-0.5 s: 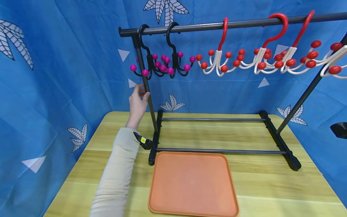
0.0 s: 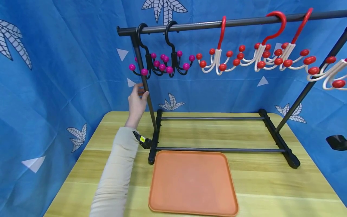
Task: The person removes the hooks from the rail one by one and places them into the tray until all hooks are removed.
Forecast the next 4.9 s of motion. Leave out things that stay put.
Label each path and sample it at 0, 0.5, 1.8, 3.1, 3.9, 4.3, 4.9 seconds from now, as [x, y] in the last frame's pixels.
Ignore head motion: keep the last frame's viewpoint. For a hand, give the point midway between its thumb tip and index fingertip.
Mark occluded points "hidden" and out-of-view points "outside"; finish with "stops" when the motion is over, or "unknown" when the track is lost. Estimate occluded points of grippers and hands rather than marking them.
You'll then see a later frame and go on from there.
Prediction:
red and white multi-prong hook: hidden hidden [228, 139] [174, 161] [167, 159] stops

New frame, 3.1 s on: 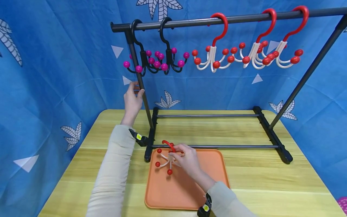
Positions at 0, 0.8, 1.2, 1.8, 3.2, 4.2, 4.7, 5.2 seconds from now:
red and white multi-prong hook: [170, 158] [163, 156] stops
red and white multi-prong hook: [280, 49] [280, 49] [280, 49] [280, 49] [280, 48] [301, 44] [308, 61] [284, 85]
right hand: [172, 151] [165, 150] [168, 149] [214, 114] [301, 25] [326, 16] [332, 39] [305, 67]

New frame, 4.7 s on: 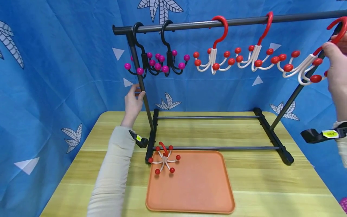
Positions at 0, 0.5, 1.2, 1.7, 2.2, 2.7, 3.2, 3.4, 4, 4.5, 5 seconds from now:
red and white multi-prong hook: [307, 63] [284, 86] [240, 116] [217, 133] [201, 145] [187, 155] [182, 161] stops
right hand: [330, 41] [305, 69] [248, 106] [221, 126] [203, 140] [187, 149] [182, 157] [181, 158] [200, 139] [230, 100] [267, 52]

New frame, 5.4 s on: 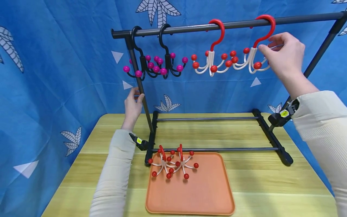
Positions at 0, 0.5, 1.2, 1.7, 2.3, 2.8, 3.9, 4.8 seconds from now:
red and white multi-prong hook: [252, 55] [254, 55] [259, 49] [248, 74] [225, 114] hidden [207, 162] [206, 160]
right hand: [266, 41] [263, 34] [269, 25] [257, 56] [230, 107] unknown

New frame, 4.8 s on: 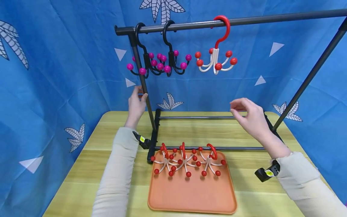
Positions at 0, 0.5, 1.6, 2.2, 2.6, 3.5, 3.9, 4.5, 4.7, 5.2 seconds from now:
red and white multi-prong hook: [215, 55] [215, 55] [214, 56] [216, 50] [213, 61] [195, 114] [186, 134] [177, 161] [175, 170] [170, 180]
right hand: [231, 107] [236, 68] [225, 33] [227, 27] [225, 41] [203, 102] [194, 123] [185, 150] [181, 158] [173, 172]

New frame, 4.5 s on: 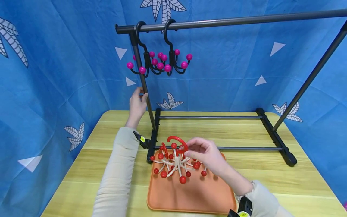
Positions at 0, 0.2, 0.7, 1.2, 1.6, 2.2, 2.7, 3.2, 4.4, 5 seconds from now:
red and white multi-prong hook: [177, 161] [175, 170] [169, 180] stops
black hook with pink ball tips: [171, 57] [171, 57] [171, 57] [171, 57] [171, 57] [171, 57] [171, 57] [171, 57] [184, 55] [193, 51]
right hand: [185, 150] [182, 158] [173, 173] [175, 178] [178, 170] [183, 126] [178, 87] [173, 47] [180, 34] [192, 33]

